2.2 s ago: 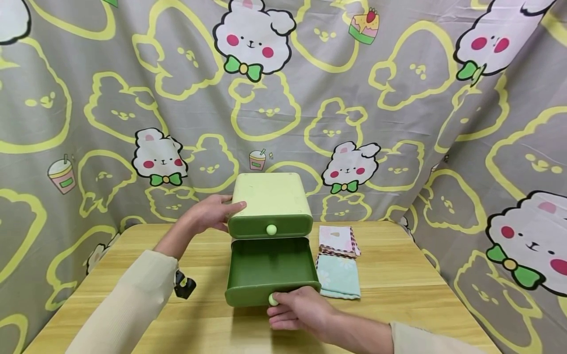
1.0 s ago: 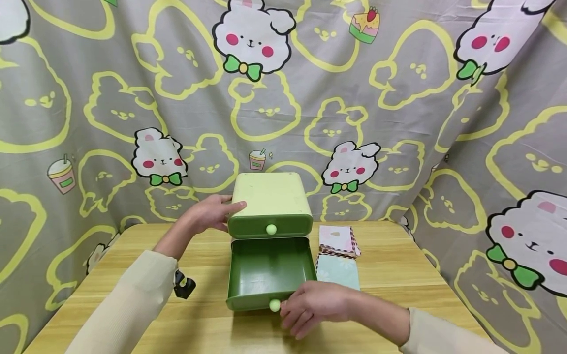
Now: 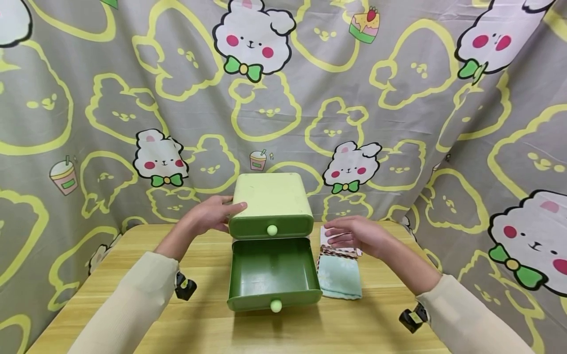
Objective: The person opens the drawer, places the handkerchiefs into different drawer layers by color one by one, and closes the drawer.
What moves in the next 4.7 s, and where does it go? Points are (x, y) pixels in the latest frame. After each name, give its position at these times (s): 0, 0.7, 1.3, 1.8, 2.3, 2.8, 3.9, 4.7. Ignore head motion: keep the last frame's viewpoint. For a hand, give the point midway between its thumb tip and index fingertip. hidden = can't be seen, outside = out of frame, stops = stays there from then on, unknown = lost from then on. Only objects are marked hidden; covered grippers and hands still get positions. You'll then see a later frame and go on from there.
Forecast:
mint green handkerchief: (339, 276) (339, 276) (339, 276) (336, 277) (331, 277) (330, 279) (327, 271) (328, 268)
right hand: (329, 228) (355, 247) (360, 265) (355, 268) (346, 270) (340, 273) (335, 266) (338, 255)

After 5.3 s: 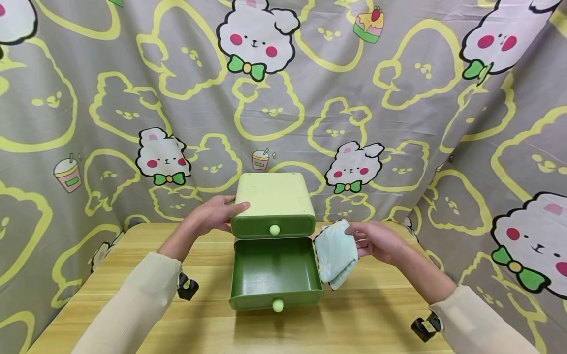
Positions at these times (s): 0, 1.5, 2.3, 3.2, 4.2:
mint green handkerchief: (336, 254) (275, 259) (280, 266) (276, 268) (275, 267)
right hand: (344, 237) (285, 236) (290, 252) (290, 263) (296, 256)

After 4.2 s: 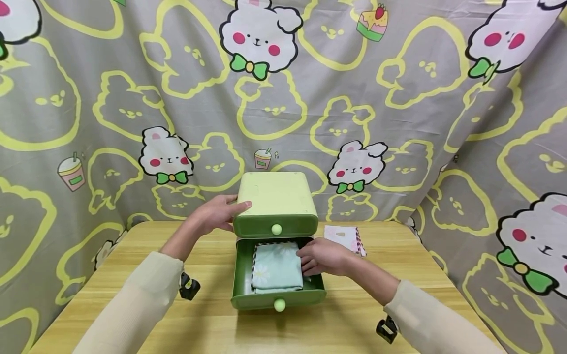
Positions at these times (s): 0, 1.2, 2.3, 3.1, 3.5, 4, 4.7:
green drawer with round knob: (278, 279) (278, 279) (278, 275) (276, 262) (276, 255) (275, 249) (276, 247)
right hand: (298, 256) (278, 320) (275, 308) (272, 276) (273, 263) (273, 254) (273, 253)

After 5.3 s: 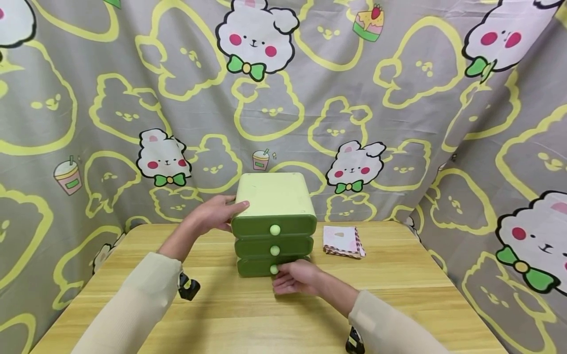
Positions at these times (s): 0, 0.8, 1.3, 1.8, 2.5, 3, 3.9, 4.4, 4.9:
green drawer with round knob: (273, 267) (273, 267) (273, 267) (273, 269) (275, 278) (274, 284) (274, 290) stops
right hand: (276, 276) (272, 272) (272, 274) (272, 274) (273, 294) (272, 308) (272, 323) (290, 315) (318, 266)

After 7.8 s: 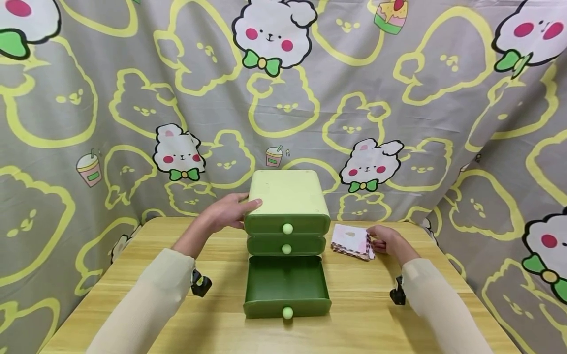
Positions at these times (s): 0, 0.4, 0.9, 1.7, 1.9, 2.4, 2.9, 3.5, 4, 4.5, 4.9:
pale pink handkerchief with checkered trim: (352, 241) (345, 243) (343, 245) (342, 246) (343, 244) (347, 239) (353, 236) (353, 256) (331, 276) (313, 276) (306, 278)
right hand: (372, 235) (364, 236) (359, 236) (350, 244) (352, 241) (354, 231) (360, 228) (357, 242) (338, 261) (323, 265) (316, 268)

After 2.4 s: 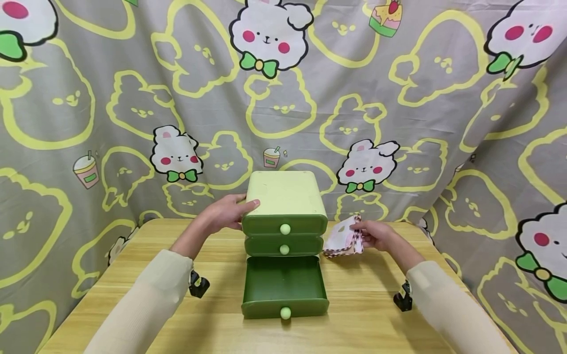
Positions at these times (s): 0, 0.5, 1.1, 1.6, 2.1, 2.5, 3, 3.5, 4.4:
pale pink handkerchief with checkered trim: (344, 238) (350, 235) (348, 254) (326, 274) (310, 275) (304, 277) (305, 283) (307, 285) (290, 279)
right hand: (352, 231) (357, 228) (354, 242) (336, 260) (321, 264) (313, 268) (316, 277) (322, 290) (305, 286)

